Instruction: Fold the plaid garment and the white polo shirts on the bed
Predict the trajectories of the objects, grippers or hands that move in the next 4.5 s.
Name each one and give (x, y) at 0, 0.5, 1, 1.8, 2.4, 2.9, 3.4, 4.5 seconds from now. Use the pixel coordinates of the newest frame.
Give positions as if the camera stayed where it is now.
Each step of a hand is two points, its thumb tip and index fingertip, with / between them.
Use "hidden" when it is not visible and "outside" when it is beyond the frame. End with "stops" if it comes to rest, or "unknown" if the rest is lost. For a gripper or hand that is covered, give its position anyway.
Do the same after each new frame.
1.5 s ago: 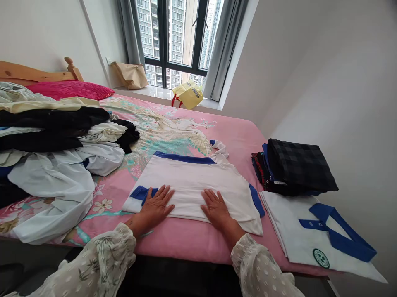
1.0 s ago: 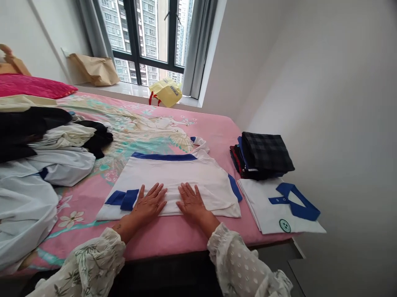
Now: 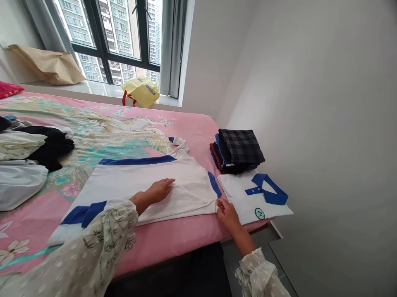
left hand: (170, 188)/(174, 181) (174, 180)/(176, 180) (171, 183)/(174, 177) (137, 220)/(144, 204) (70, 222)/(81, 211) (78, 218)/(87, 215) (78, 213)/(86, 209) (96, 225)/(115, 210)
right hand: (220, 209)/(216, 201) (221, 211)/(218, 208) (219, 208)/(219, 210) (213, 209)/(209, 205) (186, 199)/(183, 195) (179, 197)/(179, 195) unknown

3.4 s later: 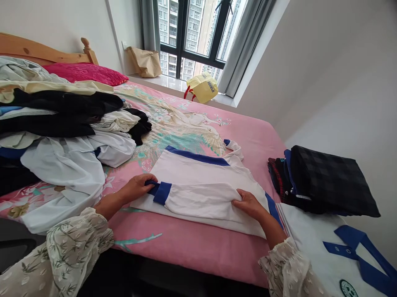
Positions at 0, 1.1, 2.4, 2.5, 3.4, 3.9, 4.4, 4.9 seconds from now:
left hand: (153, 185)/(157, 183) (161, 199)/(175, 192) (157, 191)/(160, 186) (160, 191)/(161, 186) (180, 198)/(186, 188) (182, 202)/(184, 185) (187, 202)/(190, 186) (220, 235)/(230, 215)

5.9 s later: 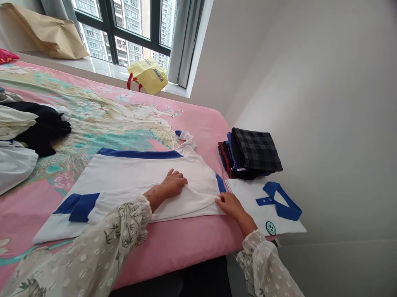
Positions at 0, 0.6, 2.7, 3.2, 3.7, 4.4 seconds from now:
white long-sleeved polo shirt with blue trim: (146, 185) (146, 185) (150, 198) (154, 201) (144, 202) (139, 200)
left hand: (183, 184)/(188, 185) (188, 203)/(194, 191) (75, 181)/(84, 180) (67, 195)/(79, 194) (123, 188)/(133, 184) (159, 216)/(164, 202)
right hand: (219, 199)/(220, 202) (222, 207)/(219, 199) (207, 157)/(211, 155) unknown

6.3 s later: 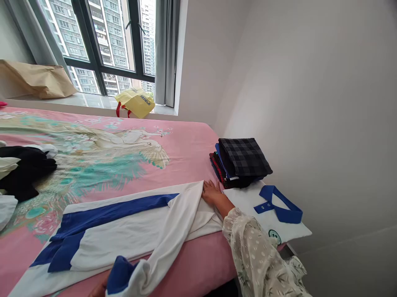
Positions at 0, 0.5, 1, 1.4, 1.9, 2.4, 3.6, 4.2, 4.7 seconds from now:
white long-sleeved polo shirt with blue trim: (133, 229) (136, 230) (143, 229) (145, 229) (146, 231) (142, 239) (137, 253) (137, 256) (137, 252)
right hand: (200, 191)/(200, 183) (206, 196)/(201, 190) (171, 204)/(164, 202) (162, 208)/(164, 198) (160, 212)/(163, 200) unknown

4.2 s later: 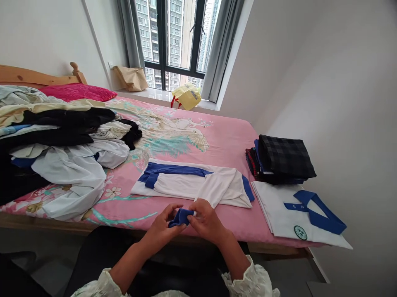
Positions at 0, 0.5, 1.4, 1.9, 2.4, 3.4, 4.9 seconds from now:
left hand: (184, 221)/(182, 217) (192, 205)/(196, 202) (167, 174)/(170, 171) (158, 167)/(154, 165) (150, 170)/(148, 163) (153, 179)/(152, 175) (150, 180)/(148, 174)
right hand: (190, 217)/(189, 211) (210, 220)/(208, 218) (227, 172)/(224, 172) (200, 179)/(199, 168) (207, 180)/(202, 175) (225, 194)/(225, 189) (209, 175)/(212, 177)

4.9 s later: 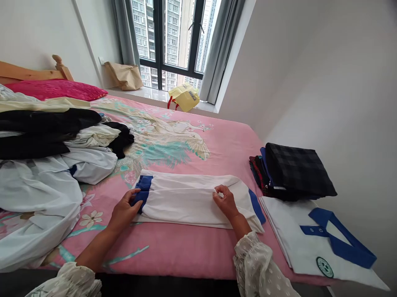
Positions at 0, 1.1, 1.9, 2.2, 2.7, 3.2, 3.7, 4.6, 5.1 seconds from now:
white long-sleeved polo shirt with blue trim: (195, 200) (185, 198) (183, 198) (182, 198) (181, 198) (190, 200) stops
left hand: (142, 200)/(140, 190) (195, 194)/(198, 194) (218, 187)/(219, 189) (216, 191)/(219, 192) (215, 192)/(219, 191) (210, 179)/(211, 179) (199, 175)/(202, 175) (179, 177)/(176, 178) (171, 179)/(167, 180)
right hand: (215, 192)/(217, 195) (231, 176)/(228, 172) (233, 180)/(231, 180) (229, 175)/(228, 179) (230, 173)/(229, 176) (229, 181)/(227, 182) (219, 181)/(216, 180) (204, 180)/(204, 179) (217, 186)/(217, 186)

